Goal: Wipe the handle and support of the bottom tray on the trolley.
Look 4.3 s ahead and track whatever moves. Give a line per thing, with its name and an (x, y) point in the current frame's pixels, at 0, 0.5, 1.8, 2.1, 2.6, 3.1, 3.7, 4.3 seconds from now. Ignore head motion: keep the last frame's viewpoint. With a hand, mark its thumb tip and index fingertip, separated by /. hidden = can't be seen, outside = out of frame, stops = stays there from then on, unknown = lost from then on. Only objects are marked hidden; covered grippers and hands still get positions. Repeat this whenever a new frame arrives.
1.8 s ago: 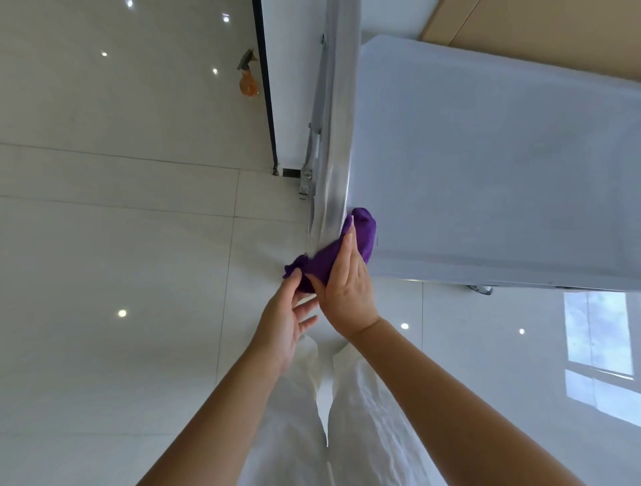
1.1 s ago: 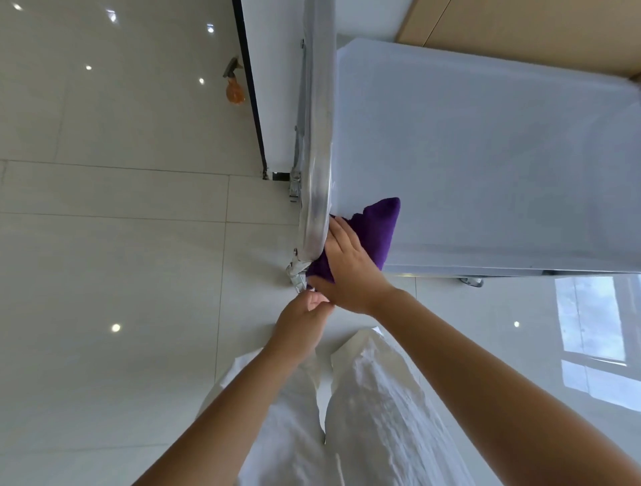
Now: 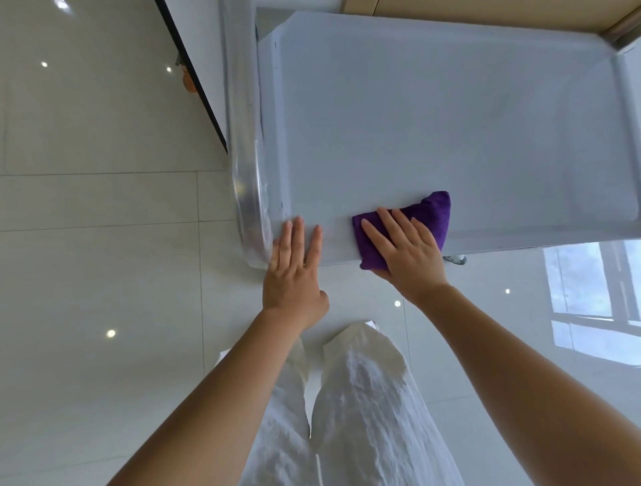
purple cleaning cloth: (406, 228) (411, 229) (544, 220) (552, 214) (578, 218) (616, 220) outside outside
left hand: (315, 276)/(310, 215) (367, 277)/(365, 216) (457, 273)/(453, 216) (526, 292)/(516, 228) (489, 287)/(515, 230) (490, 286)/(510, 227) (612, 251)/(610, 202) (612, 249)/(608, 203)
right hand: (372, 262)/(370, 217) (383, 257)/(374, 219) (505, 246)/(518, 212) (511, 233)/(514, 211) (537, 239)/(545, 210) (572, 239)/(584, 209) outside/(635, 224) outside

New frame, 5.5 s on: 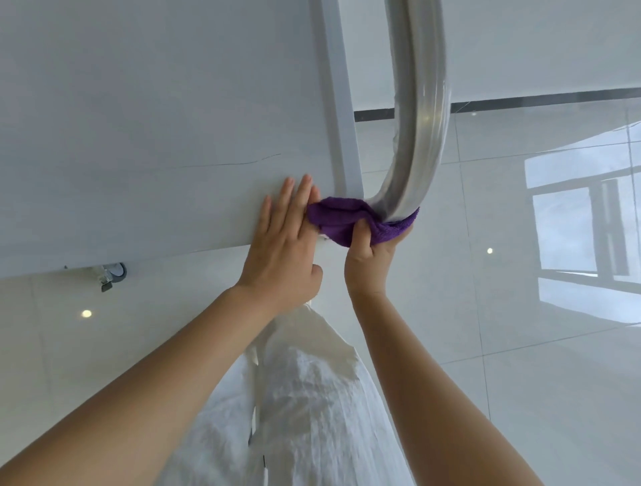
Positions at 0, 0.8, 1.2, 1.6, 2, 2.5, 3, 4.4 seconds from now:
purple cleaning cloth: (359, 219) (272, 214) (296, 293) (358, 217) (351, 217) (350, 215) (335, 218) (307, 237)
left hand: (302, 258)/(307, 188) (162, 336)/(130, 280) (182, 338)/(152, 287) (273, 264)/(266, 224) (309, 241)/(293, 197) (306, 232)/(290, 195) (307, 231)/(291, 192) (214, 246)/(197, 214)
right hand: (356, 216)/(396, 196) (256, 214)/(309, 226) (290, 291)/(310, 273) (342, 218)/(399, 204) (335, 210)/(361, 200) (332, 212)/(353, 201) (327, 218)/(340, 211) (289, 247)/(279, 217)

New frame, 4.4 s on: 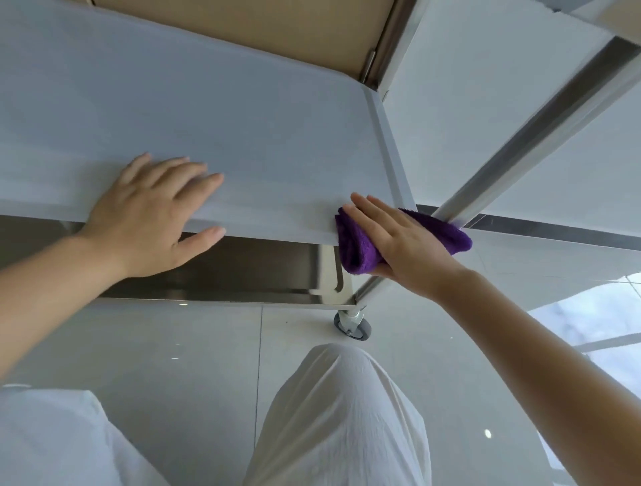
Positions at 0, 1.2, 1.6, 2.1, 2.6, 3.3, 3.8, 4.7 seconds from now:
purple cleaning cloth: (391, 238) (225, 219) (105, 204) (48, 196) outside outside outside outside
left hand: (223, 226)/(208, 182) outside outside outside outside outside outside outside
right hand: (349, 262)/(346, 200) (165, 232)/(187, 176) (27, 218)/(59, 154) outside/(2, 147) outside outside outside outside

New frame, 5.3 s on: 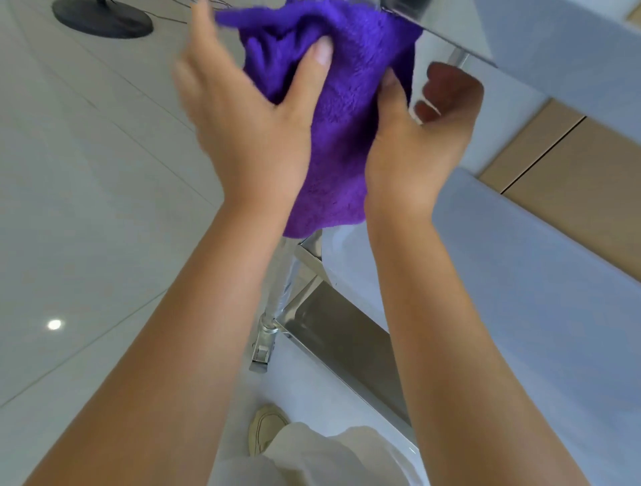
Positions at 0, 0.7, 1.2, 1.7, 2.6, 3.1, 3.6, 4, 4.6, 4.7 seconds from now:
purple cleaning cloth: (330, 105) (340, 131) (325, 182) (317, 229) (314, 247) (297, 274) (291, 286) (286, 302) (286, 318) (287, 314)
left hand: (319, 24)/(236, 10) (335, 96)/(337, 116) (325, 147)/(318, 162) (330, 210)/(315, 200) (312, 220)/(308, 227) (307, 267)/(298, 258) (303, 277)/(294, 262) (297, 292)/(288, 277) (292, 314)/(284, 296) (293, 306)/(280, 289)
right hand: (392, 69)/(428, 68) (359, 121)/(357, 90) (339, 170)/(331, 148) (331, 266)/(324, 266) (299, 303)/(298, 287) (308, 284)/(311, 297) (306, 288)/(307, 283) (305, 296)/(301, 306) (297, 313)/(298, 318) (305, 303)/(298, 314)

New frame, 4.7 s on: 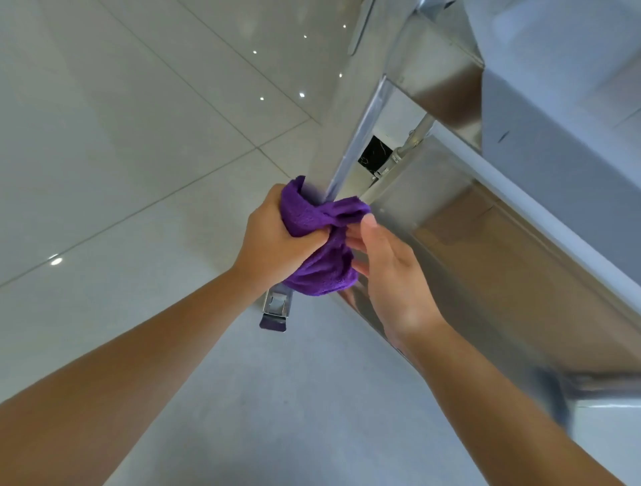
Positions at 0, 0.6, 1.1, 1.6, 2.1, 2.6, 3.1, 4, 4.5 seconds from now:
purple cleaning cloth: (320, 238) (317, 176) (312, 277) (351, 253) (365, 232) (379, 211) (401, 175) (368, 212) (362, 222)
left hand: (331, 225)/(313, 197) (324, 139)/(337, 158) (300, 213)/(309, 244) (342, 308)/(312, 265) (365, 279)/(332, 230) (375, 267)/(338, 225) (384, 281)/(349, 225) (369, 312)/(347, 224) (331, 296)/(281, 235)
right hand: (358, 217)/(340, 239) (310, 207)/(344, 141) (322, 233)/(325, 242) (320, 240)/(304, 219) (335, 209)/(337, 219) (357, 182)/(371, 191) (387, 167)/(396, 159) (346, 185)/(352, 201) (339, 202)/(342, 187)

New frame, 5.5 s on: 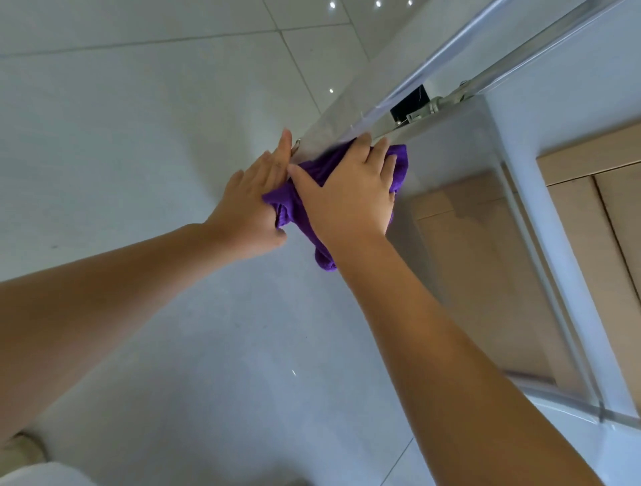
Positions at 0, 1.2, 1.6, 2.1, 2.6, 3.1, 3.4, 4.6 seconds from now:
purple cleaning cloth: (335, 195) (377, 270) (388, 291) (432, 372) (436, 382) (474, 460) (485, 471) outside
left hand: (282, 224)/(281, 128) (286, 247)/(300, 175) (304, 290)/(362, 232) (324, 306)/(366, 236) (353, 375)/(430, 338) (354, 367)/(443, 347) (436, 470)/(517, 444) outside
right hand: (288, 164)/(367, 129) (332, 293)/(377, 245) (343, 305)/(391, 267) (388, 373)/(436, 342) (390, 390)/(437, 349) (446, 443)/(487, 421) (438, 449)/(498, 424) outside

